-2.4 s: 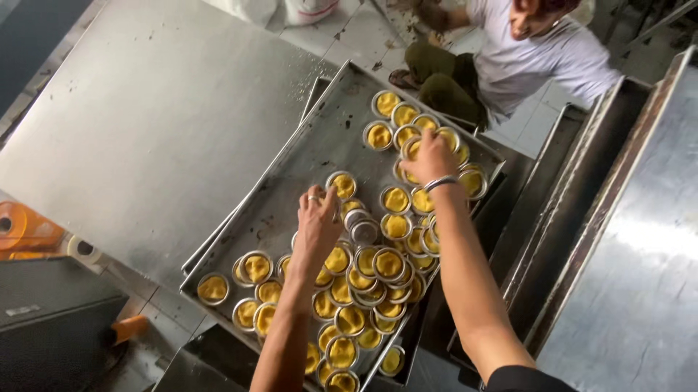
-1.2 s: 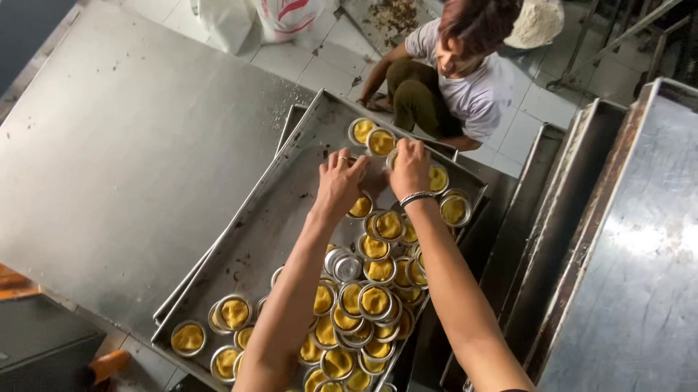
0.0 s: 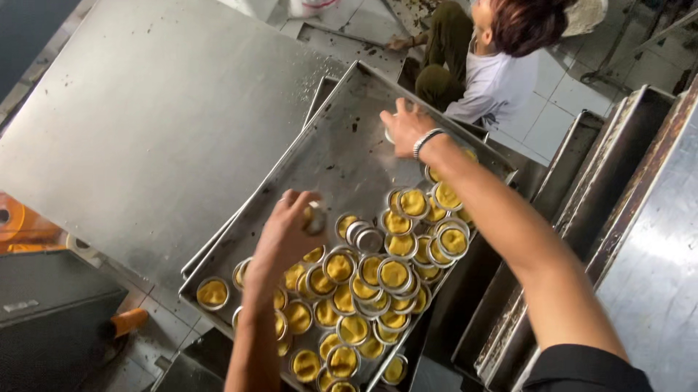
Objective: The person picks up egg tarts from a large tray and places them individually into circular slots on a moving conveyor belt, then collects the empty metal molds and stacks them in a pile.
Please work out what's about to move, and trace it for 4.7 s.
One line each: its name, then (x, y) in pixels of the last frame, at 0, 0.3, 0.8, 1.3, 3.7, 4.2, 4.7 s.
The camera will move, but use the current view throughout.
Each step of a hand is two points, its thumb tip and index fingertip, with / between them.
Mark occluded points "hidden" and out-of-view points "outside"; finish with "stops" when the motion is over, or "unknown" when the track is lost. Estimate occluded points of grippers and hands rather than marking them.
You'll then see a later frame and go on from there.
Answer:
stack of metal tart molds: (394, 132) (421, 155) (400, 203) (408, 180) (351, 339) outside outside
stack of metal tart molds: (313, 218) (284, 274) (304, 246) (305, 239) hidden outside outside
left hand: (326, 244)/(320, 205) (302, 298)/(296, 260) (303, 267)/(320, 247) (314, 259)/(309, 234) unknown
right hand: (403, 152)/(390, 129) (424, 187)/(412, 158) (419, 230)/(389, 197) (418, 209)/(404, 174) (392, 335)/(347, 307) outside outside

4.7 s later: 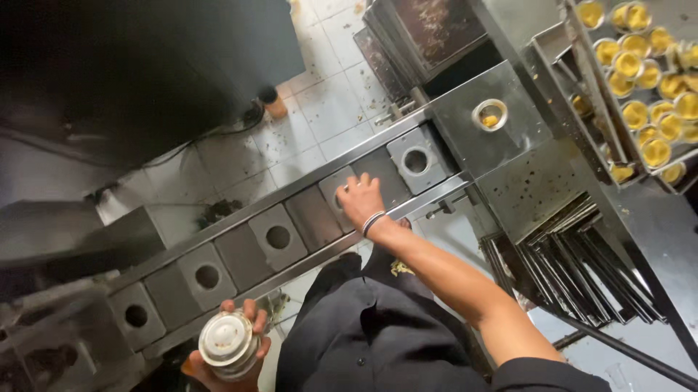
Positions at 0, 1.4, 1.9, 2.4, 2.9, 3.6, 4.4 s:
stack of metal tart molds: (347, 196) (336, 208) (365, 189) (347, 212) (320, 214) (345, 199) (318, 206)
stack of metal tart molds: (229, 342) (215, 263) (201, 262) (204, 262) (215, 255) (236, 259) (263, 242)
left hand: (193, 360)/(229, 316) (184, 264)/(218, 239) (170, 261)/(208, 238) (172, 262)/(212, 239) (190, 253)/(217, 238) (218, 251)/(236, 242) (248, 232)/(265, 225)
right hand: (347, 201)/(345, 198) (329, 234)/(330, 201) (340, 207)/(352, 188) (337, 235)/(339, 213) (306, 231)/(307, 210) (331, 219)/(339, 190) (299, 219)/(315, 201)

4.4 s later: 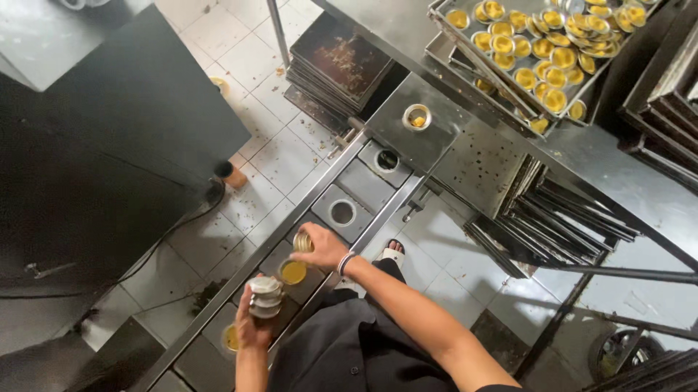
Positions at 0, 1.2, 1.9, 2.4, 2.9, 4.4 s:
stack of metal tart molds: (304, 243) (321, 241) (316, 241) (294, 270) (319, 240) (305, 254)
stack of metal tart molds: (265, 296) (210, 355) (207, 353) (255, 302) (247, 306) (230, 310)
left hand: (247, 292)/(261, 280) (184, 365)/(198, 342) (187, 373)/(201, 334) (234, 300)/(250, 279) (223, 304)/(240, 285) (254, 311)/(225, 307)
right hand: (291, 261)/(300, 239) (301, 260)/(318, 237) (300, 264)/(313, 231) (284, 296)/(284, 262) (300, 263)/(312, 233) (290, 270)/(304, 250)

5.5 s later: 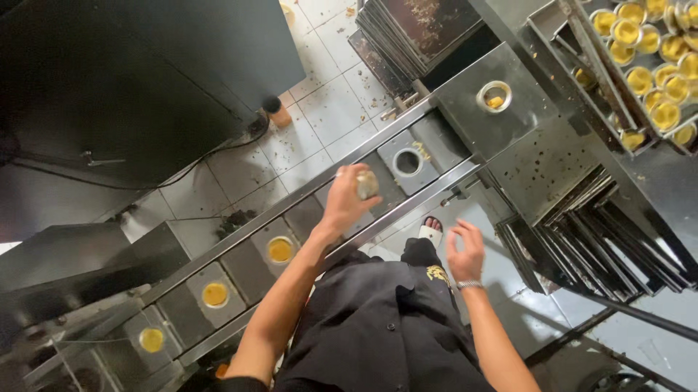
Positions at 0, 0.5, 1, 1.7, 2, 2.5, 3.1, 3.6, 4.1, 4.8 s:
stack of metal tart molds: (365, 184) (382, 177) (371, 187) (370, 189) (372, 194) (373, 175) (372, 187) (340, 209) (385, 179) (382, 191)
left hand: (379, 207)/(368, 173) (389, 197)/(388, 170) (393, 194)/(362, 178) (391, 195)/(368, 181) (357, 182)/(372, 185) (386, 176)/(372, 166) (390, 196)/(371, 175) (363, 206)/(333, 203) (404, 184)/(379, 166) (408, 189)/(371, 180)
right hand: (453, 234)/(453, 234) (517, 281)/(521, 283) (527, 225)/(530, 227) (532, 248)/(535, 261) (521, 234)/(518, 241) (517, 253)/(527, 258) (519, 242)/(516, 253) stops

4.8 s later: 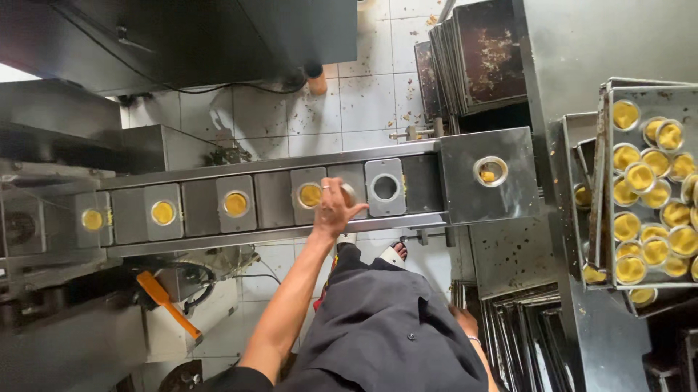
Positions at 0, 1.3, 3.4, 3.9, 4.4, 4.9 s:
stack of metal tart molds: (347, 196) (375, 187) hidden hidden hidden hidden
left hand: (370, 206)/(341, 182) (393, 203)/(374, 177) unknown
right hand: (446, 304)/(444, 307) (447, 304)/(442, 311) outside outside outside outside

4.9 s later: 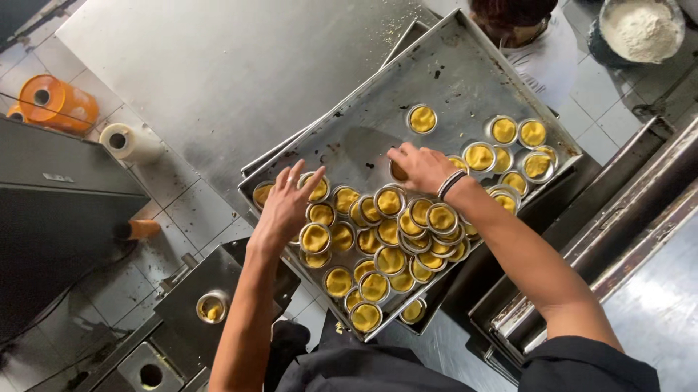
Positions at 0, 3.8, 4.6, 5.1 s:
stack of dough-filled tart tins: (401, 168) hidden (388, 201) (369, 214)
small stack of dough-filled tart tins: (313, 186) hidden (299, 227) (275, 196)
right hand: (408, 189)/(393, 163) (542, 300)/(564, 230) (392, 228)/(388, 193) (377, 237)/(363, 199)

